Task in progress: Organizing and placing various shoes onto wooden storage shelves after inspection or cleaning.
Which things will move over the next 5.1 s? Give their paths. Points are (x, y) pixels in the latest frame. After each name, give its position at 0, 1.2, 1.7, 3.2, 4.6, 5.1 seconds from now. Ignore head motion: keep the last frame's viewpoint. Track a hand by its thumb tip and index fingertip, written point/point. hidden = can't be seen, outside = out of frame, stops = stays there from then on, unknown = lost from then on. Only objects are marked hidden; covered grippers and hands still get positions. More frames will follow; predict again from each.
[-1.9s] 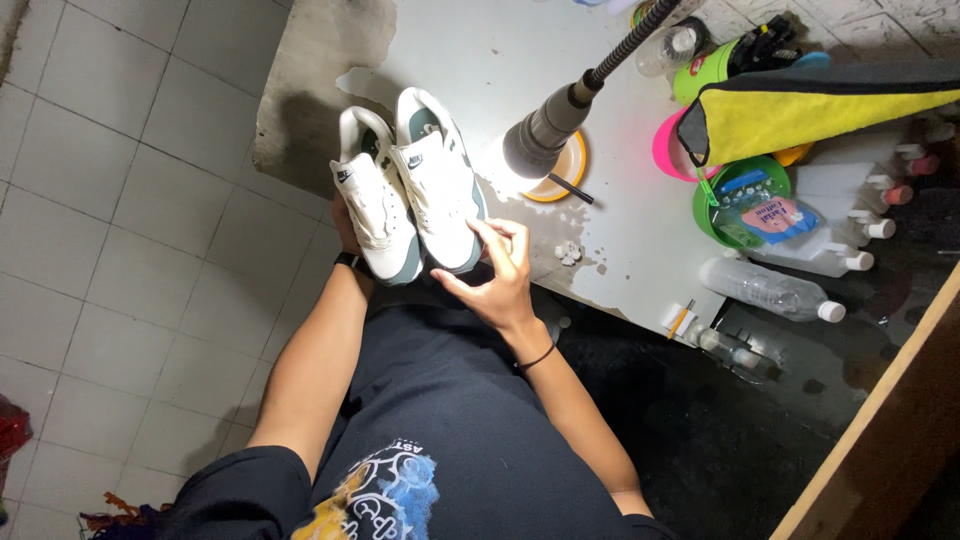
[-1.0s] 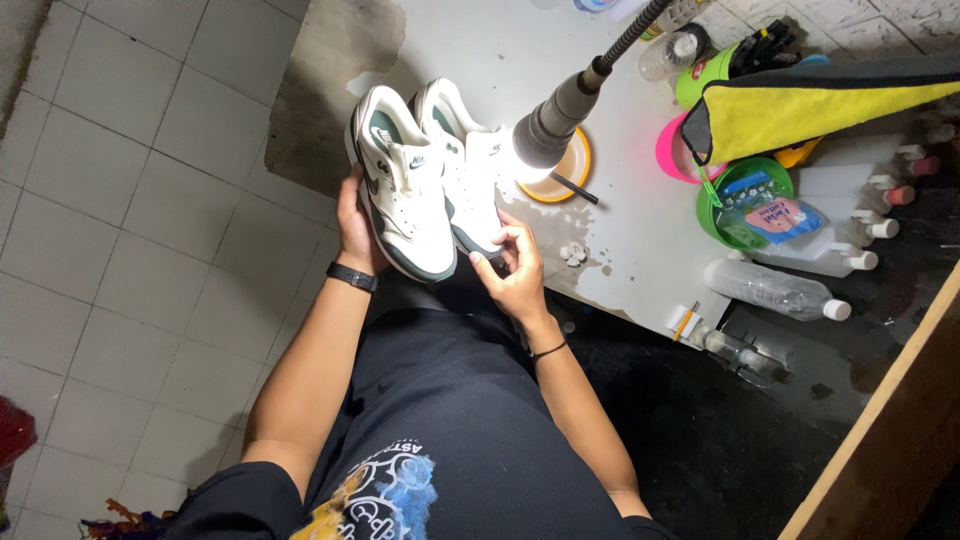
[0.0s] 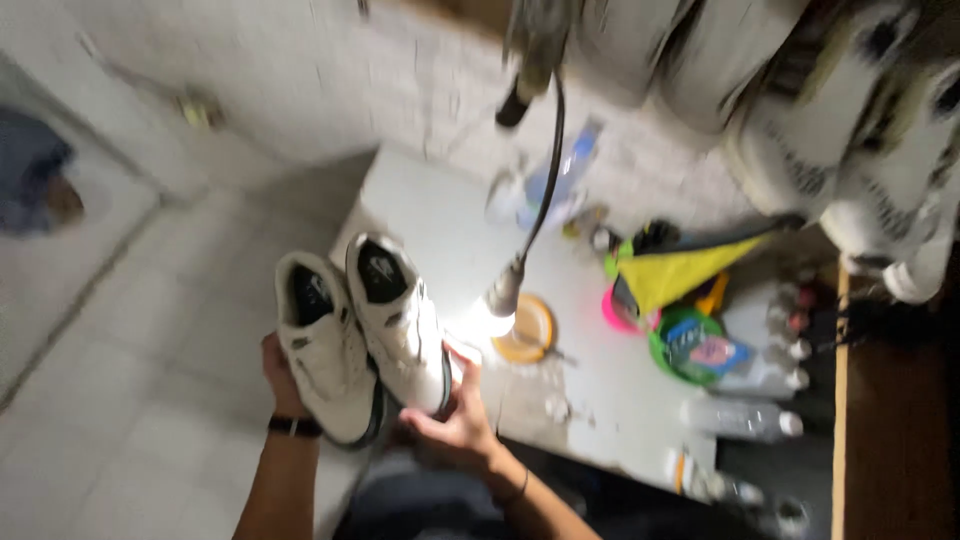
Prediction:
cream and green Nike sneaker: (327, 353) outside stops
cream and green Nike sneaker: (399, 324) outside stops
left hand: (293, 317)/(305, 323) outside outside (875, 77)/(834, 93) outside outside
right hand: (409, 416)/(451, 337) (383, 11)/(494, 1) (911, 47)/(904, 57) (734, 130)/(744, 136) (397, 89)/(422, 33) (410, 95)/(431, 34)

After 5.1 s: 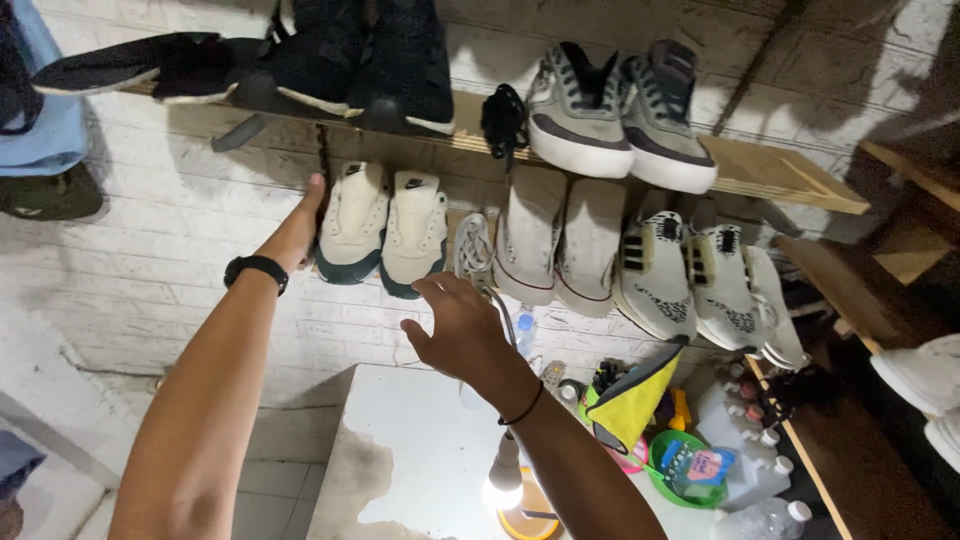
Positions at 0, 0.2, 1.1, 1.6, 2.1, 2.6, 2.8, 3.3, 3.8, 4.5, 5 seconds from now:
gray Converse sneaker: (665, 120) (665, 120) (648, 276) (632, 392) (657, 447) (664, 462) (654, 465) (587, 453) (625, 458) (886, 234) (835, 153)
left hand: (326, 171)/(325, 189) (347, 211)/(347, 213) (614, 304)/(666, 291) (604, 399)/(643, 391) (673, 476)/(642, 403) (672, 522)/(652, 419) (669, 528)/(653, 425) (554, 454)/(584, 448) (593, 458)/(636, 453) (833, 361)/(838, 325) (634, 313)/(663, 327)
right hand: (412, 324)/(416, 287) (538, 262)/(543, 246) (633, 395)/(685, 400) (698, 476)/(766, 422) (784, 475)/(740, 495) (723, 431)/(700, 467) (725, 421)/(694, 436) (699, 425)/(714, 457) (715, 428)/(707, 468) (893, 345)/outside (846, 209)/(892, 176)

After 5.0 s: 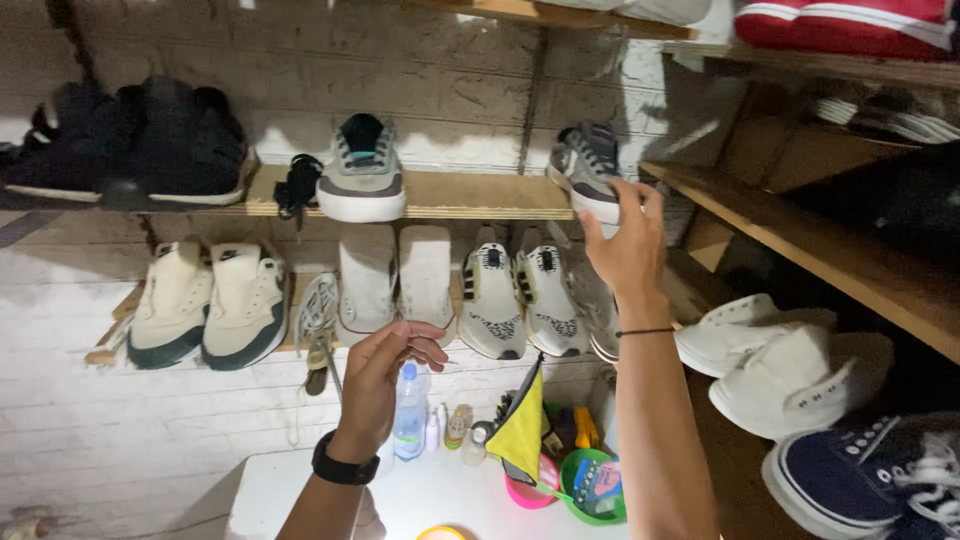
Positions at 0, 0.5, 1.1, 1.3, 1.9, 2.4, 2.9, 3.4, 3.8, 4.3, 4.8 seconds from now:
gray Converse sneaker: (362, 170) (361, 170) (534, 179) (535, 178) (535, 179) (532, 176) (548, 184) stops
black shoelace bundle: (298, 183) (298, 183) (314, 178) (338, 178) (486, 169) (487, 175) (492, 186) stops
white mesh sneaker: hidden (574, 7) (574, 7) (574, 7) (574, 7) (574, 7) outside outside (476, 202) (342, 157) (350, 150)
white mesh sneaker: (660, 9) (660, 9) (660, 9) (660, 9) (660, 9) (660, 9) outside outside (631, 210) (419, 160) (412, 156)
left hand: (405, 325)/(442, 334) (314, 270)/(309, 256) (337, 208)/(330, 201) (339, 210)/(340, 205) (497, 199)/(489, 185) (497, 201)/(490, 205) (583, 2)/outside outside (514, 290)/(527, 254) (318, 218)/(347, 198) (370, 229)/(363, 179)
right hand: (586, 214)/(609, 184) (377, 233)/(352, 181) (547, 226)/(546, 197) (537, 225)/(546, 195) (527, 228)/(555, 196) (538, 203)/(553, 184) (666, 37)/outside (734, 21)/outside (647, 316)/(701, 262) (441, 227)/(439, 196) (419, 221)/(428, 172)

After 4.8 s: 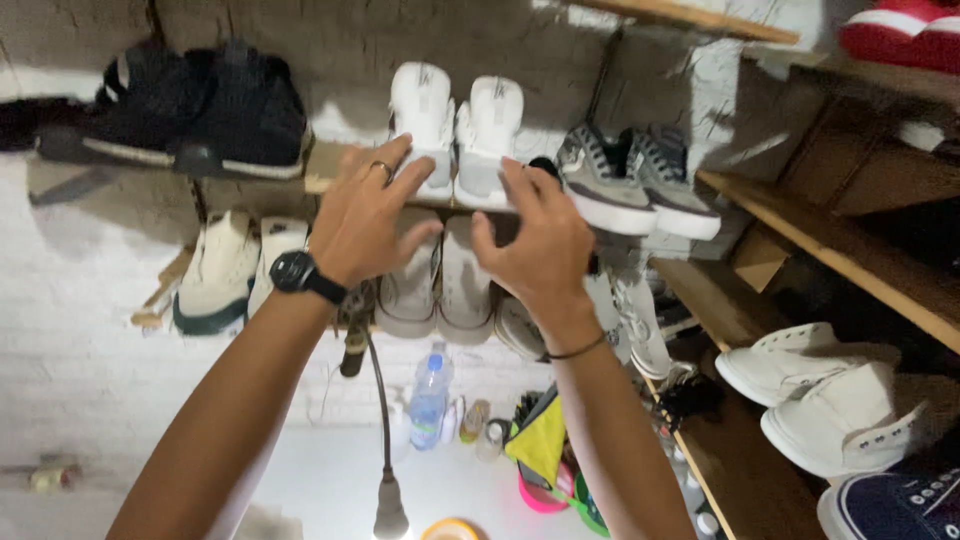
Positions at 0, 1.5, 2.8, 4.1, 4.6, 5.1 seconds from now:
white mesh sneaker: (422, 129) (422, 139) (422, 139) (439, 199) hidden hidden
white mesh sneaker: (487, 141) (493, 131) (493, 131) (486, 199) hidden hidden
white shoelace bundle: hidden (554, 121) (350, 171) hidden hidden hidden
left hand: (433, 211)/(433, 160) (569, 80)/(587, 108) (378, 179)/(371, 189) (414, 202)/(447, 172) (458, 387)/(459, 397) outside
right hand: (485, 208)/(503, 158) (554, 224)/(545, 206) (353, 286)/(367, 224) (503, 209)/(499, 183) (478, 389)/(483, 368) outside

